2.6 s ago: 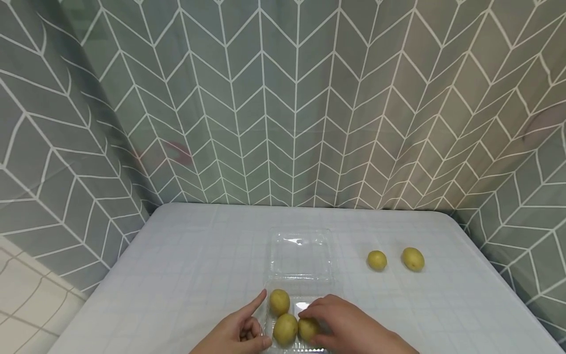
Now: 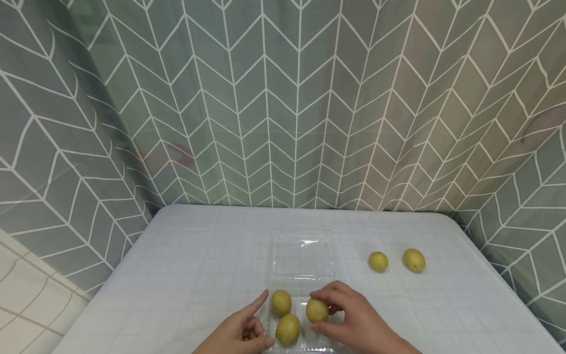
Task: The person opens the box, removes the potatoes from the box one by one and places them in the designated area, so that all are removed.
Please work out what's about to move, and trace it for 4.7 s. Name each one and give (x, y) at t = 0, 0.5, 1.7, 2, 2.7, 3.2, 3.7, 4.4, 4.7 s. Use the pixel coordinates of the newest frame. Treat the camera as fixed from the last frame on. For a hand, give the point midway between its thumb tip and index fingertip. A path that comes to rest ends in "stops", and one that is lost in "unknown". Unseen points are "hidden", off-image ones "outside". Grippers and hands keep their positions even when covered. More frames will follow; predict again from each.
yellow potato: (317, 311) (328, 303) (371, 294) (378, 292) (388, 290) (390, 293) (387, 298) stops
right hand: (309, 316) (321, 308) (364, 297) (373, 293) (382, 290) (385, 294) (383, 299) stops

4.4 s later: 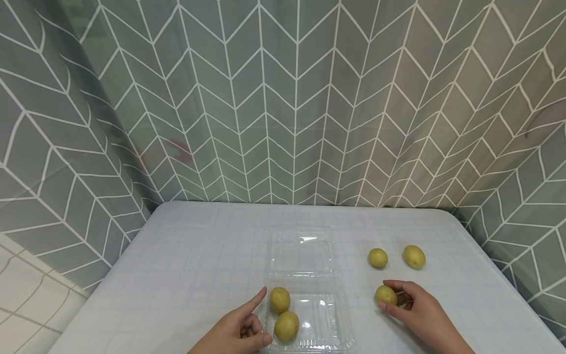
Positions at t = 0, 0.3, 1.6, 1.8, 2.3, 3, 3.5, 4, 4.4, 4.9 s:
right hand: (382, 297) (382, 297) (389, 279) (384, 277) (361, 274) (323, 280) (302, 289) (287, 296) (277, 304) (273, 307)

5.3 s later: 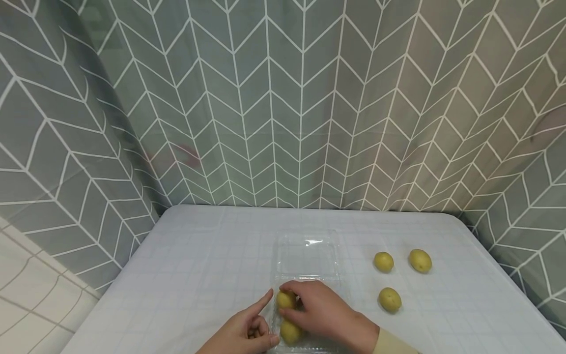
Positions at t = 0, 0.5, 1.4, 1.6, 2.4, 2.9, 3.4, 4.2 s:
yellow potato: (287, 301) (287, 300) (287, 296) (294, 292) (323, 283) (343, 282) (366, 281) (407, 283)
right hand: (277, 305) (277, 304) (279, 302) (286, 298) (317, 290) (337, 286) (361, 286) (402, 286)

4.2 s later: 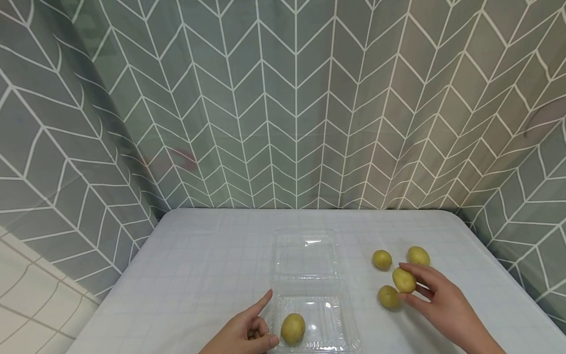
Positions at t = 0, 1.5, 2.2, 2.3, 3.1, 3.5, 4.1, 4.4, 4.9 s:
yellow potato: (404, 280) (427, 292) (425, 294) stops
right hand: (400, 284) (425, 297) (420, 299) (421, 299) (418, 298) (420, 296) (426, 280) (415, 270) (374, 266)

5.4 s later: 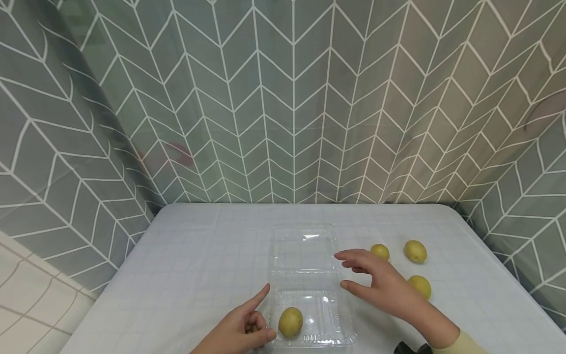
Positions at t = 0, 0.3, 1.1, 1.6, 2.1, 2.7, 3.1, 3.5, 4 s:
yellow potato: (290, 323) (290, 323) (290, 323) (290, 324) (290, 324) (295, 303) (306, 294) (318, 289) (332, 283)
right hand: (338, 273) (322, 283) (289, 319) (284, 332) (283, 332) (289, 311) (300, 303) (313, 297) (329, 291)

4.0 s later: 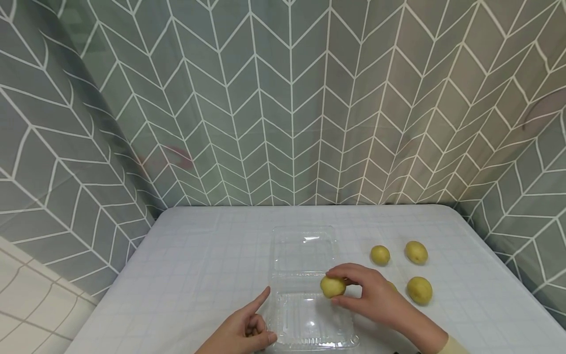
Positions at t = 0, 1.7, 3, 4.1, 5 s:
yellow potato: (333, 285) (396, 275) (436, 275) (455, 278) (454, 279)
right hand: (329, 293) (395, 279) (434, 276) (455, 277) (454, 278)

